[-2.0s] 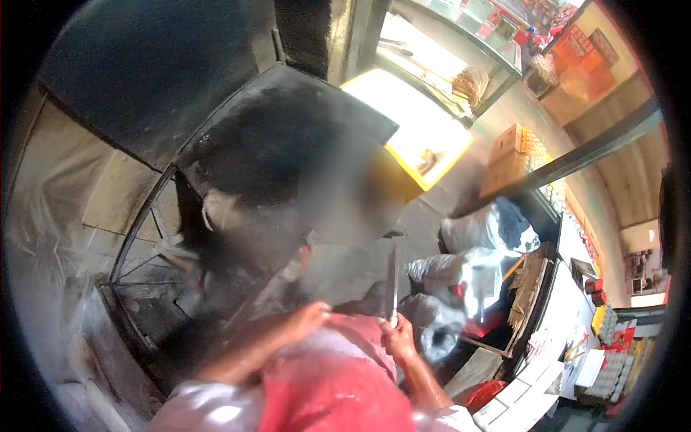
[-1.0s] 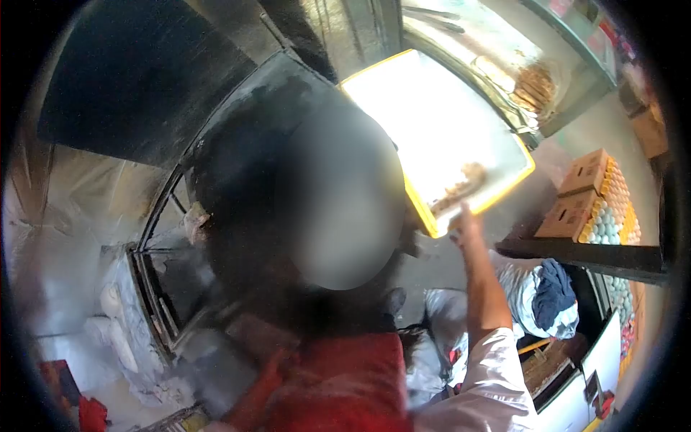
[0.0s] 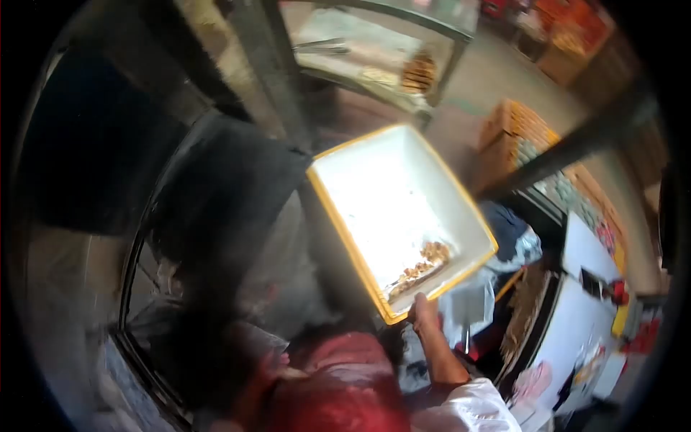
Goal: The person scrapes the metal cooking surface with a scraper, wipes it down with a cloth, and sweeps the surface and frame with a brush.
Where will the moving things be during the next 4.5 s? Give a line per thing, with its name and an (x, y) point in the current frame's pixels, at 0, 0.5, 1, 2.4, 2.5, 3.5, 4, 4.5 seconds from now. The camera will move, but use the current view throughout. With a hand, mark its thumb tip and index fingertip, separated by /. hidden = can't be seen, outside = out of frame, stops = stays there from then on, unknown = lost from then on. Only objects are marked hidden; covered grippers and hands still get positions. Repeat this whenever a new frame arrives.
yellow and white foam box: (399, 221) (394, 272) (459, 332) (486, 314) (486, 313) (500, 260) stops
cleaver-shaped metal scraper with wooden handle: (262, 343) (254, 347) (251, 366) (247, 354) (256, 348) (302, 178) (353, 111) (344, 68)
left hand: (274, 354)/(281, 354) (261, 354)/(270, 356) (257, 368)/(266, 371) (257, 371)/(264, 368) (265, 366)/(273, 363) (320, 207)/(332, 210) (348, 115)/(358, 128) (380, 78)/(386, 82)
right hand: (417, 294)/(417, 293) (409, 353)/(417, 344) (419, 406)/(421, 401) (428, 392)/(430, 386) (429, 388)/(429, 382) (407, 268)/(411, 262) (455, 62)/(456, 53) (449, 5)/outside

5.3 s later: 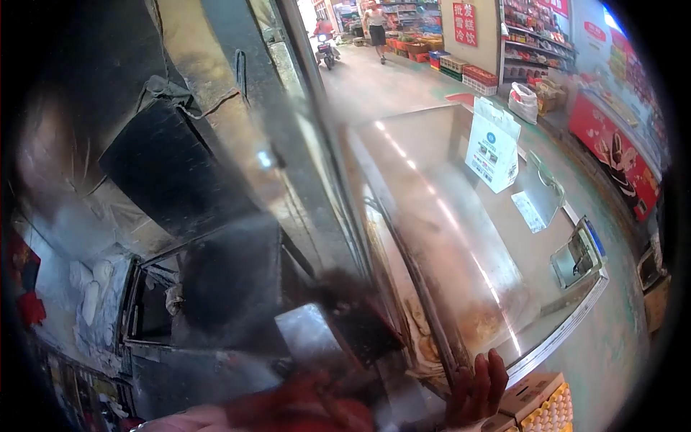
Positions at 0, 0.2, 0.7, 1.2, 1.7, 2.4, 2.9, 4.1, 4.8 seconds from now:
cleaver-shaped metal scraper with wooden handle: (311, 337) (312, 339) (310, 339) (288, 338) (226, 337) (203, 354) (185, 344) (164, 351) (166, 342)
left hand: (322, 369)/(332, 366) (321, 376)/(331, 371) (318, 374)/(326, 369) (296, 370)/(306, 368) (224, 355)/(233, 361) (201, 366)/(219, 373) (185, 374)/(197, 369) (151, 344)/(155, 340) (163, 337)/(168, 335)
right hand: (470, 374)/(482, 357) (472, 371)/(483, 356) (475, 384)/(495, 368) (446, 407)/(472, 395) (250, 396)/(260, 402) (209, 399)/(206, 380) (191, 383)/(189, 367) (160, 373)/(162, 373) (161, 361)/(166, 354)

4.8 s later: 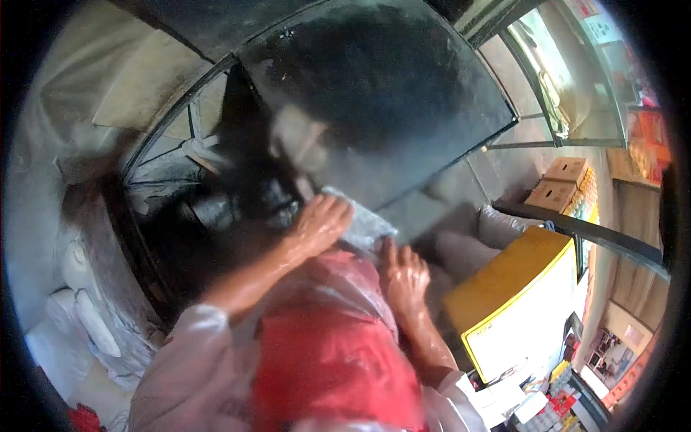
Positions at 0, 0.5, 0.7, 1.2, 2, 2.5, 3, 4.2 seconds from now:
cleaver-shaped metal scraper with wooden handle: (364, 224) (352, 233) (350, 219) (359, 203) (378, 181) (388, 207) (409, 164) (377, 208)
left hand: (340, 222)/(349, 208) (320, 233)/(327, 216) (318, 224)/(325, 205) (329, 211)/(336, 192) (351, 193)/(354, 174) (357, 209)/(364, 188) (379, 169)/(381, 155) (353, 203)/(364, 191)
right hand: (392, 262)/(395, 238) (382, 248)/(382, 228) (379, 234)/(377, 211) (394, 213)/(388, 190) (412, 186)/(406, 166) (426, 203)/(420, 185) (441, 181)/(436, 164) (409, 233)/(410, 205)

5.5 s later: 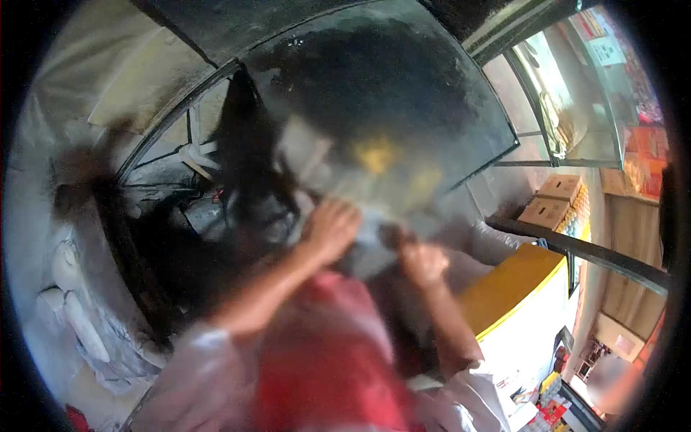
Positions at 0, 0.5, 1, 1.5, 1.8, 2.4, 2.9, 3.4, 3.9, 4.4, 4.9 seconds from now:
cleaver-shaped metal scraper with wooden handle: (374, 231) (378, 208) (380, 215) (382, 208) (383, 232) (395, 204) (427, 190) (454, 182) (479, 172) (493, 160) (503, 142)
left hand: (350, 220)/(356, 211) (354, 209)/(357, 195) (356, 210)/(362, 198) (357, 202)/(364, 194) (361, 225)/(368, 216) (368, 200)/(374, 191) (402, 186)/(412, 175) (431, 184)/(434, 171) (458, 172)/(459, 159) (475, 161)/(476, 150) (490, 147)/(488, 138)
right hand: (407, 250)/(407, 226) (414, 226)/(411, 202) (412, 235)/(411, 209) (410, 231)/(413, 209) (413, 251)/(416, 230) (426, 224)/(428, 207) (451, 211)/(452, 193) (479, 192)/(478, 191) (498, 174)/(497, 177) (513, 163)/(513, 167) (519, 148)/(517, 150)

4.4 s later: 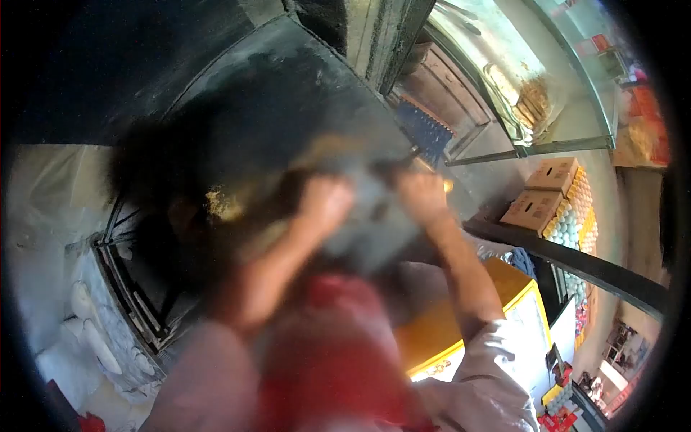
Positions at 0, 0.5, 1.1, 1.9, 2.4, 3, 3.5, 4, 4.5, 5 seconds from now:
cleaver-shaped metal scraper with wooden handle: (368, 186) (387, 157) (392, 171) (391, 155) (393, 148) (378, 122) (365, 109) (377, 143) (329, 85) (321, 78)
left hand: (337, 195)/(342, 179) (359, 171)/(359, 159) (368, 191)/(367, 175) (374, 185)/(375, 172) (373, 158)/(368, 145) (362, 135)/(357, 120) (352, 125)/(347, 119) (348, 167)/(340, 153) (309, 104)/(304, 106) (303, 95)/(301, 93)
right hand: (404, 181)/(406, 187) (417, 157)/(419, 159) (427, 158)/(418, 148) (412, 142)/(407, 134) (405, 127)/(402, 121) (389, 97)/(379, 86) (376, 90)/(379, 84) (396, 123)/(393, 116) (362, 86)/(360, 82) (346, 69)/(350, 68)

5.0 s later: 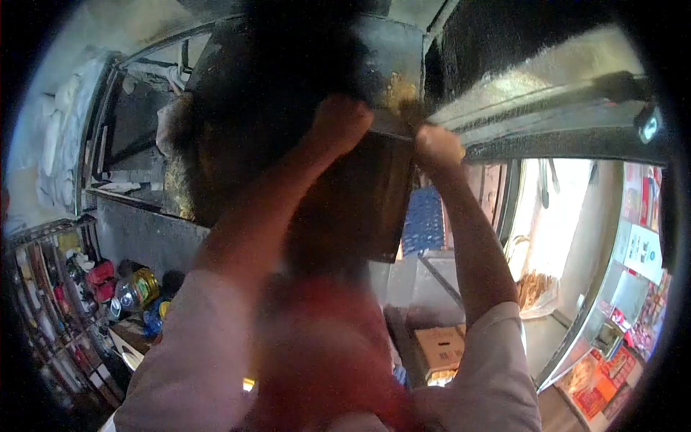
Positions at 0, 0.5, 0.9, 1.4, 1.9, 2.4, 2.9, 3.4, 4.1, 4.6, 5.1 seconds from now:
cleaver-shaped metal scraper with wooden handle: (387, 123) (359, 205) (346, 225) (334, 220) (333, 196) (300, 236) (278, 208) (333, 263) (359, 255) (354, 259) (365, 263)
left hand: (355, 124)/(356, 120) (320, 212)/(322, 200) (314, 215)/(317, 207) (305, 209)/(312, 198) (300, 196)/(311, 185) (272, 220)/(284, 209) (255, 200)/(268, 190) (306, 248)/(317, 236) (324, 254)/(327, 247) (326, 251)/(331, 241) (332, 260)/(339, 251)
right hand: (415, 137)/(420, 138) (387, 222)/(391, 209) (377, 237)/(382, 230) (361, 242)/(368, 229) (365, 218)/(369, 214) (327, 248)/(332, 249) (302, 236)/(304, 239) (363, 280)/(365, 279) (384, 275)/(388, 274) (379, 273)/(382, 266) (389, 280)/(390, 265)

